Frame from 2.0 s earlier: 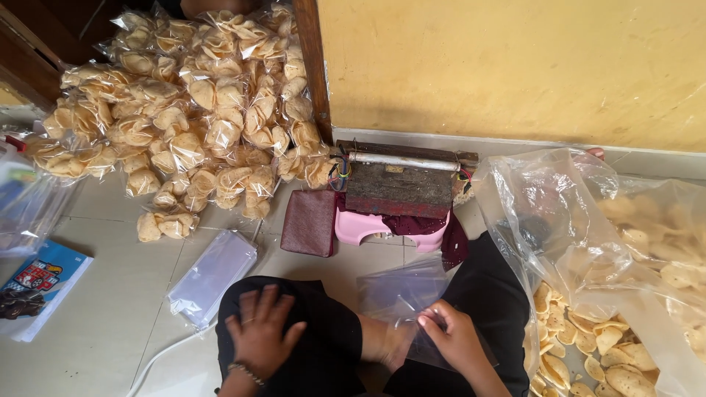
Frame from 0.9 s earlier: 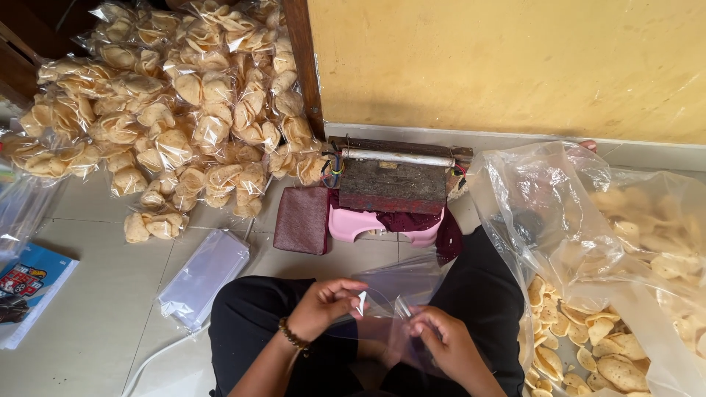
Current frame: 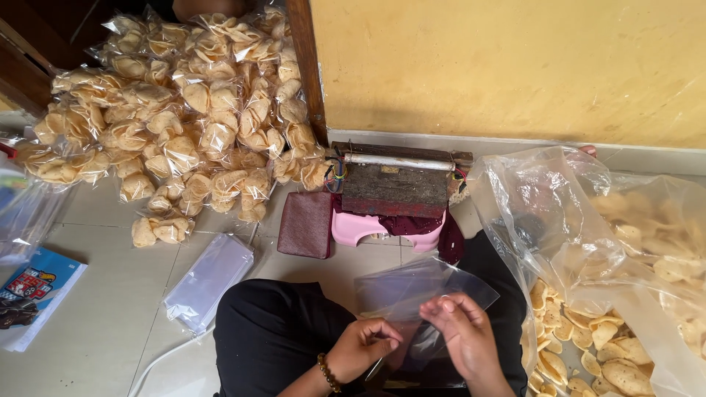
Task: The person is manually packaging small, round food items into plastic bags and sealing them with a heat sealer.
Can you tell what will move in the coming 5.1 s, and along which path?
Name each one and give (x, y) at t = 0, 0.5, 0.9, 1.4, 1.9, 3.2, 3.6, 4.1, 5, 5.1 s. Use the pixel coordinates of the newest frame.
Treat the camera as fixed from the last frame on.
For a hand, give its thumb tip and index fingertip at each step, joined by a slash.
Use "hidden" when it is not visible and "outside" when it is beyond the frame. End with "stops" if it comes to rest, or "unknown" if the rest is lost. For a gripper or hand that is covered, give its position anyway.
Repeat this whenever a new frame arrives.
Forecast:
small clear plastic bag: (436, 303) (388, 311) (397, 311) (389, 330) (382, 333) (383, 331) (378, 333) (376, 328) stops
left hand: (396, 345)/(398, 336) (349, 307)/(351, 290) (367, 318)/(373, 307) (376, 316)/(375, 296) (360, 313)/(369, 304) (341, 320)/(363, 303) (349, 313)/(363, 302) (345, 310)/(354, 311) (345, 312)/(358, 311) (348, 311)/(360, 312)
right hand: (446, 307)/(438, 308) (567, 348)/(574, 350) (550, 325)/(578, 321) (530, 348)/(555, 335) (533, 367)/(556, 346) (525, 348)/(538, 323) (534, 346)/(540, 325) (529, 355)/(541, 337) (587, 366)/(597, 363) (594, 362)/(601, 356)

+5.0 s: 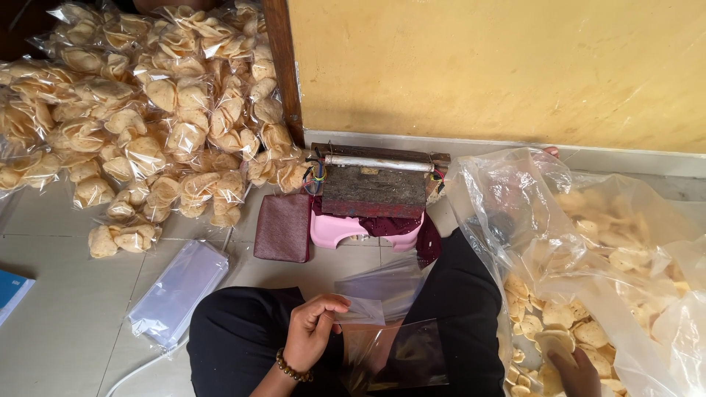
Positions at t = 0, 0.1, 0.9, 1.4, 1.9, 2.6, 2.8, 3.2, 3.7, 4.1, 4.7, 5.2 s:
small clear plastic bag: (362, 322) (363, 323) (379, 329) (380, 339) (381, 350) (392, 343) (394, 333) (378, 319) (365, 308) (366, 298) (396, 283) (403, 269)
handful of round crackers: (555, 351) (561, 352) (503, 322) (381, 360) (400, 332) (393, 331) (394, 322) (378, 306) (363, 298) (364, 288) (391, 278) (396, 267)
small round cracker: hidden hidden hidden hidden hidden hidden hidden hidden hidden (539, 333) (438, 290) (414, 257)
left hand: (332, 313)/(346, 312) (335, 312)/(348, 313) (369, 324)/(384, 318) (390, 346)/(396, 333) (387, 334)/(394, 305) (392, 341)/(403, 310) (385, 334)/(396, 302) (368, 320)/(379, 291) (353, 311)/(360, 282) (359, 303)/(365, 273) (383, 290)/(394, 256) (395, 256)/(401, 221)
right hand: (554, 353)/(563, 350) (560, 349)/(566, 344) (505, 323)/(517, 314) (384, 360)/(383, 337) (401, 340)/(409, 319) (400, 335)/(396, 318) (446, 326)/(445, 302) (508, 387)/(518, 351) (508, 376)/(506, 360) (538, 339)/(538, 331) (437, 283)/(427, 262) (426, 262)/(416, 233)

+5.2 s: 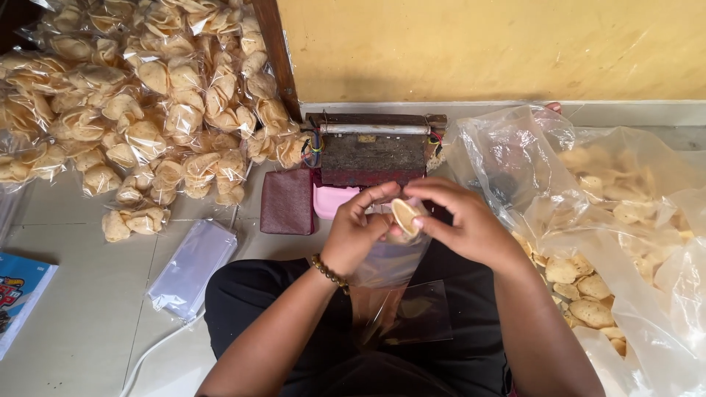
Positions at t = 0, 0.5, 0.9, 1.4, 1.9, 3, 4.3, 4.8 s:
small clear plastic bag: (395, 229) (399, 233) (409, 238) (402, 218) (390, 227) (373, 184) (373, 250) (333, 248)
handful of round crackers: (389, 229) (396, 249) (407, 255) (397, 234) (384, 232) (373, 197) (364, 264) (339, 266)
small round cracker: (405, 216) (420, 199) (413, 203) (406, 204) (391, 226) (373, 158) (381, 232) (329, 221)
left hand: (388, 218)/(392, 183) (408, 220)/(412, 189) (408, 209)/(416, 193) (392, 207)/(403, 184) (365, 206)/(362, 201) (346, 145)/(347, 146) (333, 213)/(340, 212) (320, 222)/(316, 208)
right hand: (416, 220)/(405, 192) (425, 192)/(422, 179) (421, 188)/(416, 181) (447, 191)/(445, 185) (435, 218)/(439, 218) (399, 140)/(399, 142) (422, 210)/(412, 214) (346, 265)/(350, 234)

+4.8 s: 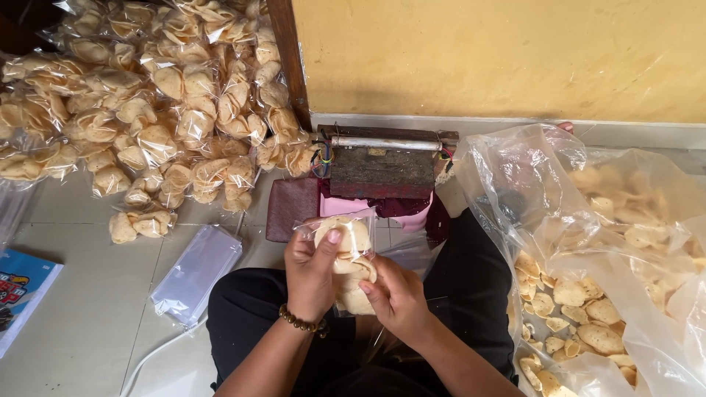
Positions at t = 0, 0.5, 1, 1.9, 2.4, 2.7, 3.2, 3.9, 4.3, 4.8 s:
small clear plastic bag: (346, 262) (347, 295) (162, 55) hidden hidden hidden hidden hidden hidden hidden
small clear plastic bag: (421, 333) (421, 333) (393, 309) (414, 328) (425, 312) (426, 313) (443, 344) (446, 338) (395, 299) (376, 293)
handful of round crackers: (351, 281) (354, 299) (158, 61) hidden hidden hidden hidden hidden hidden hidden
small round cracker: (343, 235) (322, 278) (174, 37) hidden hidden hidden hidden hidden hidden hidden
handful of round crackers: hidden hidden hidden hidden hidden (531, 254) (532, 259) (541, 314) stops
large translucent sack of crackers: (596, 250) (596, 250) (596, 250) (596, 250) (645, 282) (640, 269) stops
left hand: (336, 237)/(332, 223) (243, 296)/(242, 277) (373, 337)/(385, 315) (406, 344)/(404, 342) (395, 301)/(398, 284) (415, 324)/(421, 306) (425, 365)/(423, 319) (417, 331)/(422, 317) (355, 282)/(361, 276) (341, 295)/(339, 279)
right hand: (361, 282)/(365, 251) (356, 274)/(350, 258) (392, 254)/(388, 232) (424, 338)/(425, 329) (536, 258)/(533, 251) (533, 259)/(539, 249) (520, 269)/(541, 247) (536, 325)/(542, 315) (547, 326)/(561, 321) (533, 323)/(544, 309)

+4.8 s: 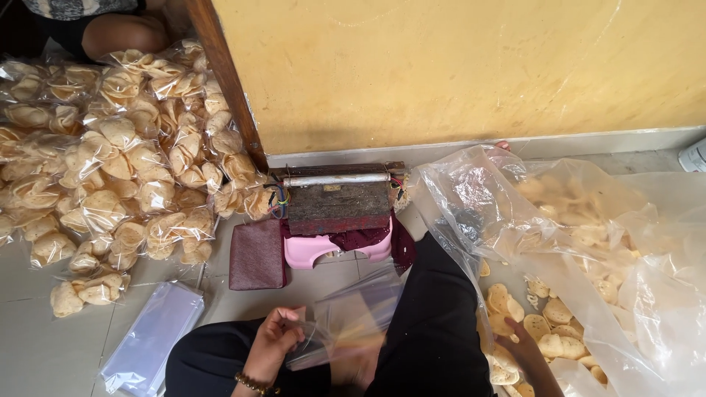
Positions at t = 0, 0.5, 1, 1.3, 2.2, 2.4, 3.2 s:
small clear plastic bag: (334, 330) (330, 345) (309, 338) (342, 321) (326, 319) (324, 321) (345, 346)
handful of round crackers: (503, 323) (497, 321) (528, 317) (441, 317) (376, 354) (377, 357) (346, 318)
left hand: (300, 337)/(297, 320) (291, 332)/(303, 318) (271, 322)/(278, 314) (325, 333)/(334, 328) (358, 359)/(360, 332) (353, 348)/(353, 330) (343, 356)/(349, 340)
right hand: (495, 337)/(504, 321) (487, 335)/(497, 319) (520, 318)/(526, 310) (454, 325)/(438, 296) (372, 358)/(361, 331) (371, 366)/(361, 326) (336, 323)/(334, 289)

